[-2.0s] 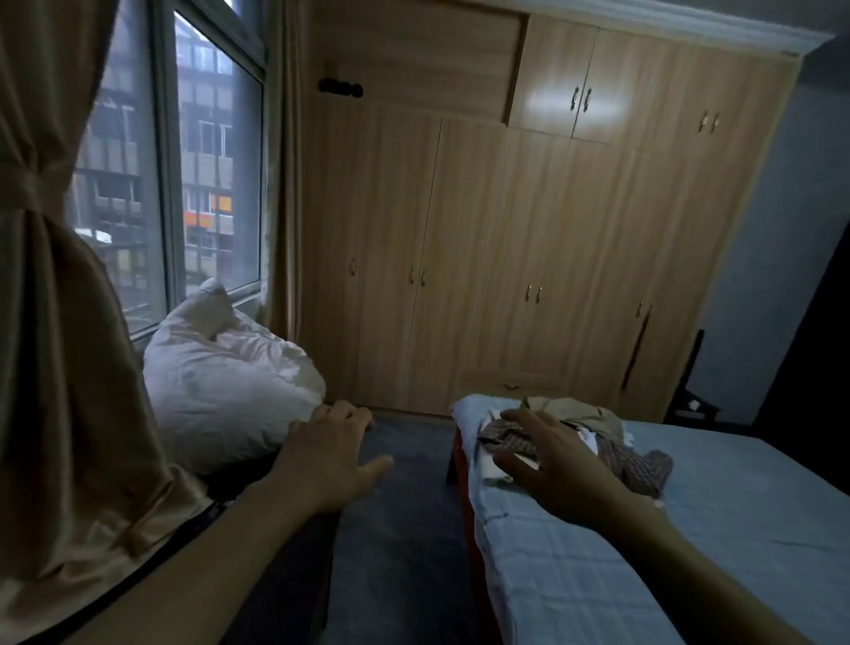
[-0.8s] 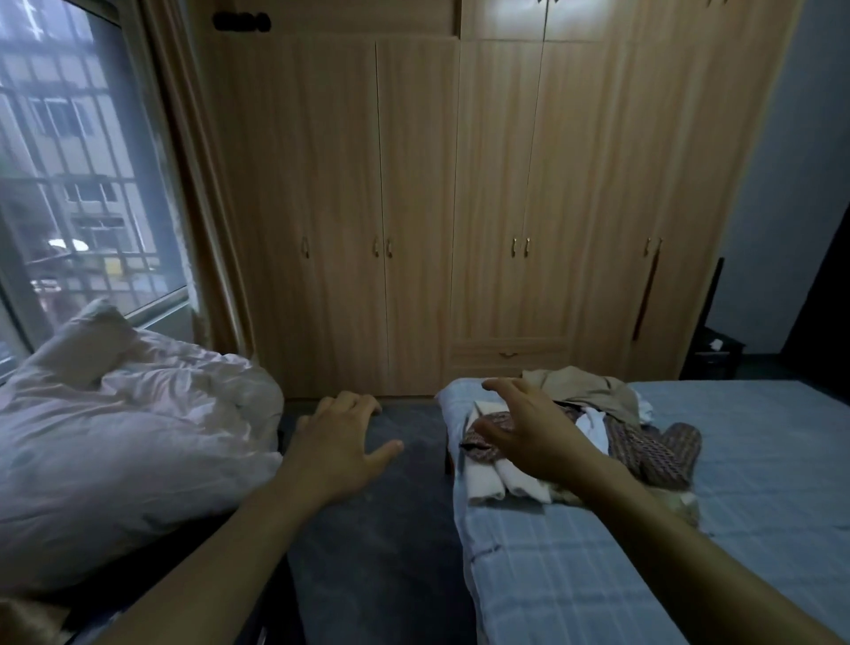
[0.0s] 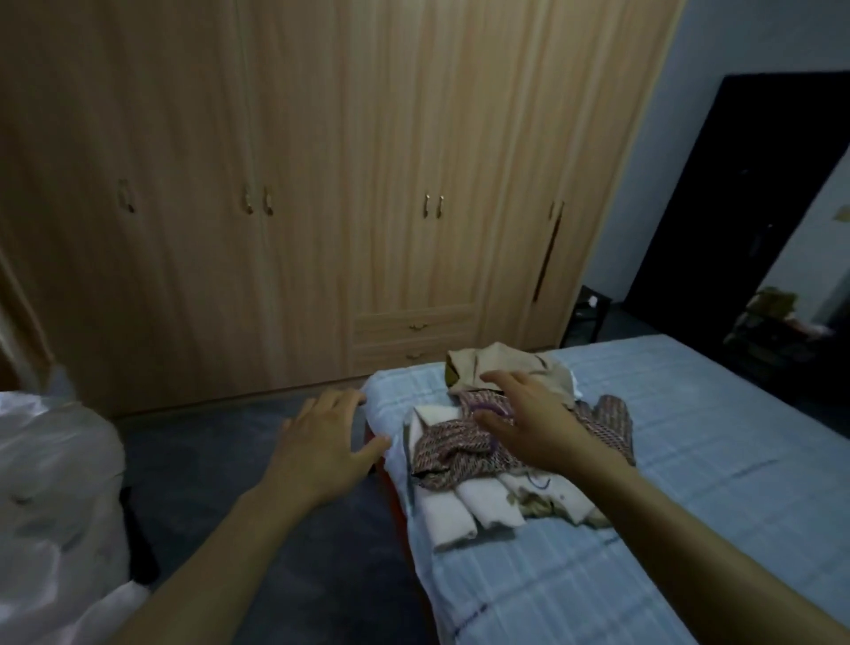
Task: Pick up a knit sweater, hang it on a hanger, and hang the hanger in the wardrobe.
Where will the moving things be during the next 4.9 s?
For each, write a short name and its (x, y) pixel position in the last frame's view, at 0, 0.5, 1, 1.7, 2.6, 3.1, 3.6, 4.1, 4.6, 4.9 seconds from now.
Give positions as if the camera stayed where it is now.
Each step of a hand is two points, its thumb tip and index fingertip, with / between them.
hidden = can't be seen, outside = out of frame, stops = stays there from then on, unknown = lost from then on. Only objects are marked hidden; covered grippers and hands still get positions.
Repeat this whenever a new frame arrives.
patterned knit sweater with purple trim on a hanger: (491, 448) (491, 448) (491, 448) (491, 448) (491, 448) (504, 435) (513, 433) (512, 406) (515, 346) (515, 321)
left hand: (392, 431)/(368, 392) (430, 334)/(415, 317) (479, 317)/(475, 313) (491, 341)/(495, 342) (506, 377)/(502, 378) (504, 421)/(499, 417) (506, 423)/(506, 419) (504, 373)/(508, 370) (508, 306)/(515, 305) (513, 278)/(522, 278)
right hand: (474, 410)/(482, 370) (475, 323)/(485, 307) (519, 324)/(536, 318) (529, 364)/(552, 361) (523, 391)/(532, 397) (504, 417)/(514, 419) (512, 421)/(530, 409) (526, 383)/(545, 369) (561, 329)/(569, 320) (573, 309)/(572, 308)

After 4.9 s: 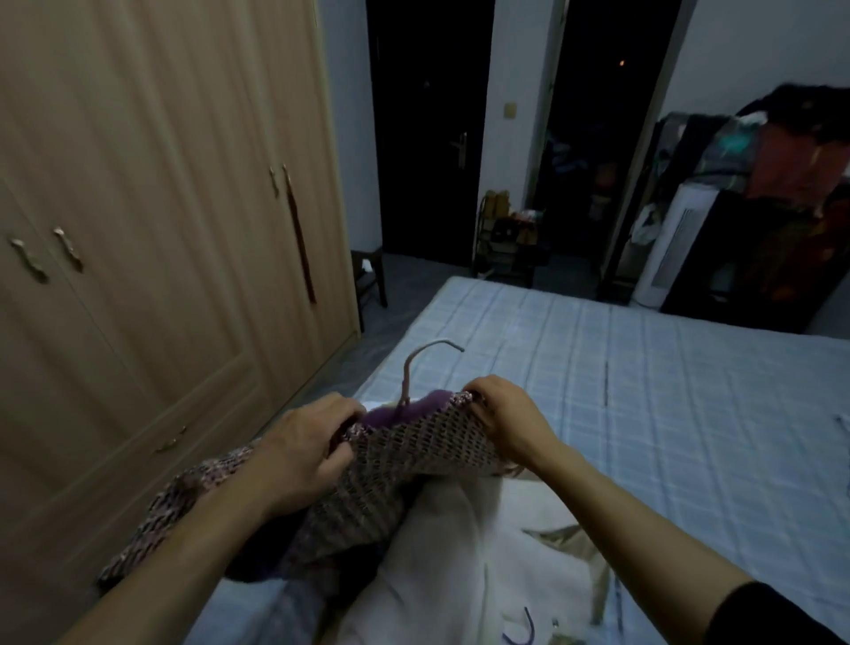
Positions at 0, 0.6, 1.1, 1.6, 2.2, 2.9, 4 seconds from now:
patterned knit sweater with purple trim on a hanger: (379, 472) (385, 490) (153, 589) outside outside outside outside
left hand: (352, 442)/(367, 422) (312, 400)/(323, 367) outside unknown
right hand: (469, 404)/(464, 399) (487, 383)/(497, 385) (210, 367)/(227, 356) outside outside outside outside

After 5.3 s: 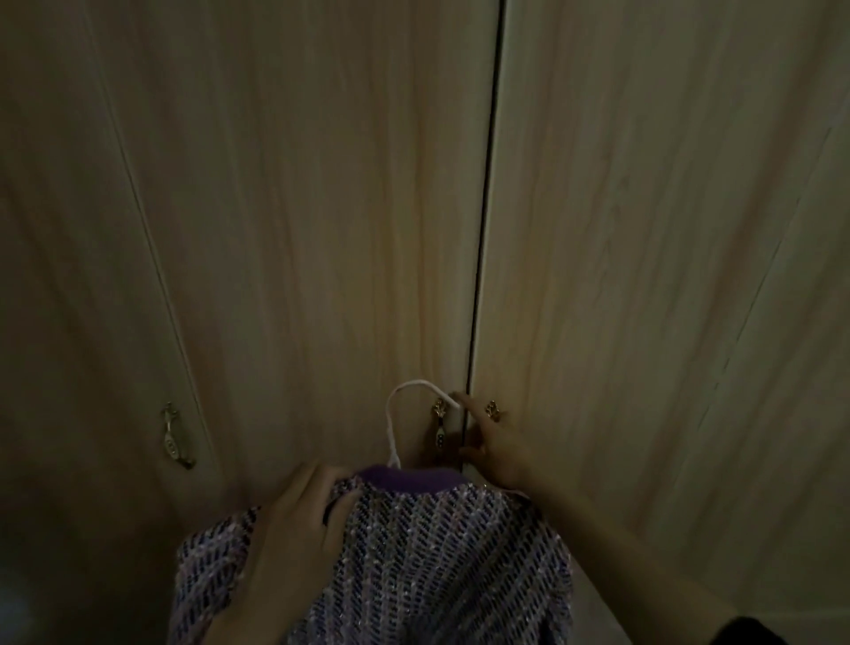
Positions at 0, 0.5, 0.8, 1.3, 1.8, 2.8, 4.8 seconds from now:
patterned knit sweater with purple trim on a hanger: (412, 565) outside outside outside outside outside outside
wooden wardrobe door, right-hinged: (624, 306) (686, 376) outside outside outside outside outside
wooden wardrobe door, left-hinged: (319, 293) (319, 293) (319, 293) (319, 293) (319, 293) (319, 293) (270, 253)
left hand: (355, 485)/(356, 489) (384, 563)/(388, 555) (514, 607)/(511, 592) outside outside/(775, 635) (652, 536)/(636, 522) (474, 421)/(481, 365)
right hand: (459, 451)/(456, 390) (557, 573)/(552, 512) outside/(686, 611) outside outside outside outside

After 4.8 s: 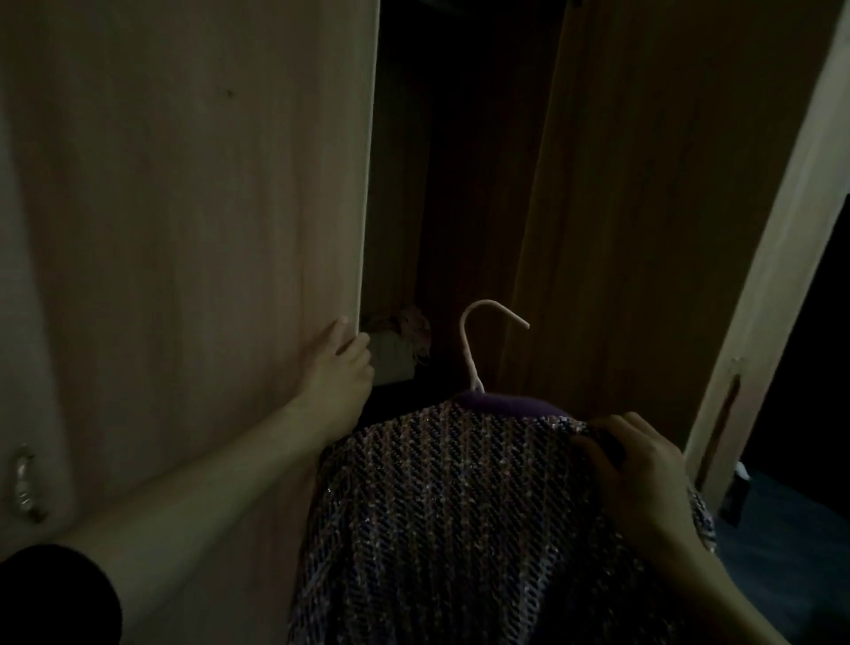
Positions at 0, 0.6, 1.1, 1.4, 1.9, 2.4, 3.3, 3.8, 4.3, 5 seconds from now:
patterned knit sweater with purple trim on a hanger: (478, 532) outside outside outside outside outside outside outside outside (392, 577)
wooden wardrobe door, left-hinged: (206, 279) (152, 320) outside outside hidden hidden hidden hidden hidden hidden
left hand: (359, 399)/(360, 361) (205, 558)/(212, 504) outside outside outside (287, 641)/outside outside/(503, 573) (259, 604)/(298, 598) (238, 535)/(270, 514) (259, 396)/(276, 364)
right hand: (580, 443)/(585, 432) (612, 524)/(618, 513) (466, 543)/(477, 515) (379, 569)/(392, 544) (394, 555)/(400, 541) (516, 524)/(519, 498) (452, 572)/(448, 561) outside (526, 611)/(483, 572) (596, 451)/(573, 414)

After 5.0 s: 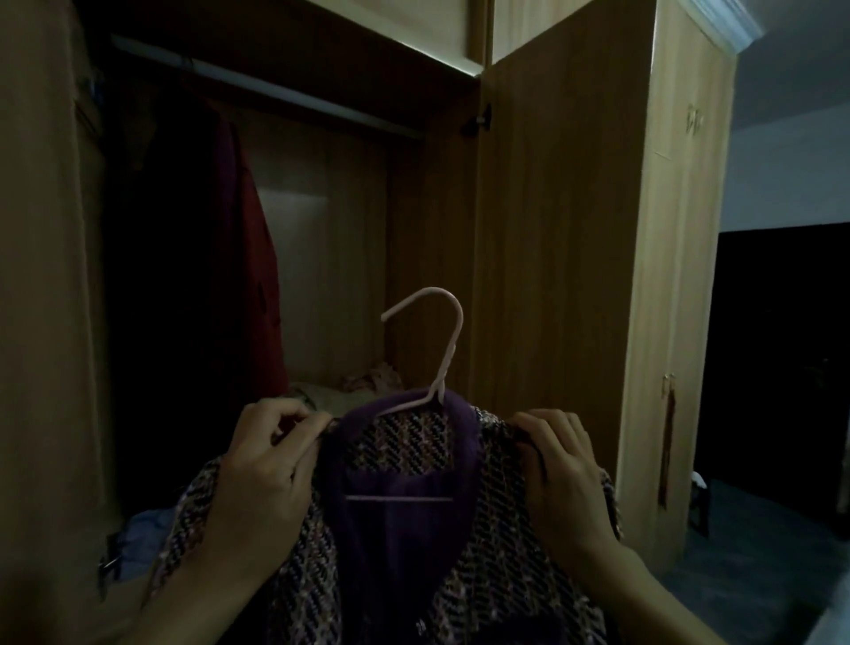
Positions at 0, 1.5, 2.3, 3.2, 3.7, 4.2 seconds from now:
patterned knit sweater with purple trim on a hanger: (412, 539) (407, 247) (421, 208) (413, 214) (423, 232) (414, 247)
left hand: (311, 434)/(319, 412) (367, 203)/(372, 196) (381, 170)/(387, 164) (374, 173)/(378, 166) (396, 214)/(390, 203) (382, 232)/(380, 224)
right hand: (527, 440)/(511, 420) (456, 200)/(451, 194) (441, 150)/(440, 151) (429, 155)/(432, 156) (424, 218)/(430, 196) (412, 227)/(419, 205)

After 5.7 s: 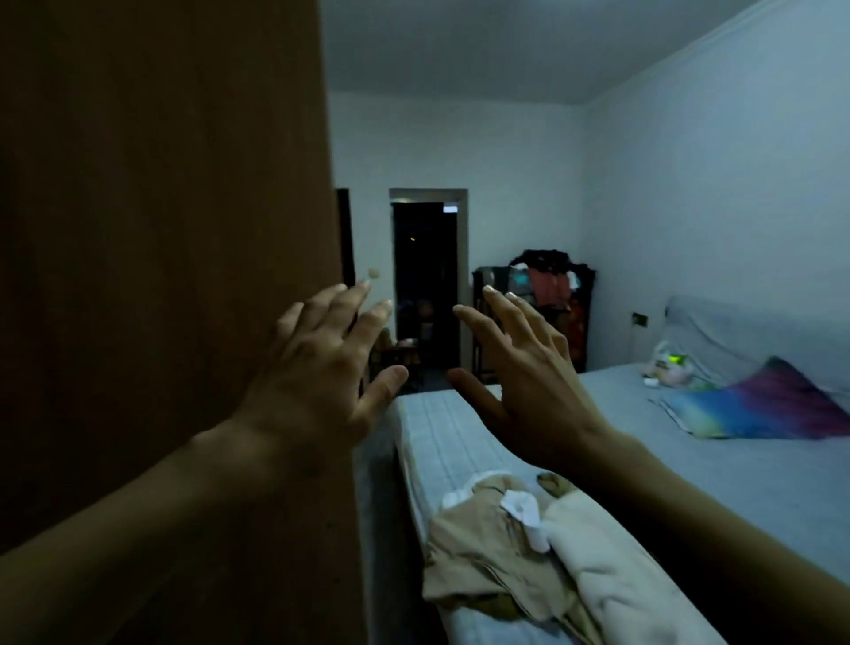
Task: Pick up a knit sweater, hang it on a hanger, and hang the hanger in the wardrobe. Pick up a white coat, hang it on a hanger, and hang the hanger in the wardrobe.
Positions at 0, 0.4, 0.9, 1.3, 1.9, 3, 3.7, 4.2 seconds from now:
left hand: (405, 366)/(389, 301) (659, 465)/(611, 408) (714, 502)/(680, 479) (666, 488)/(646, 477) (731, 488)/(700, 482) (622, 487)/(615, 482) (609, 527)/(616, 522) (604, 527)/(608, 528)
right hand: (451, 370)/(459, 306) (701, 469)/(698, 418) (779, 518)/(778, 487) (741, 512)/(748, 492) (784, 523)/(781, 500) (683, 524)/(688, 522) (654, 572)/(667, 576) (647, 574)/(662, 574)

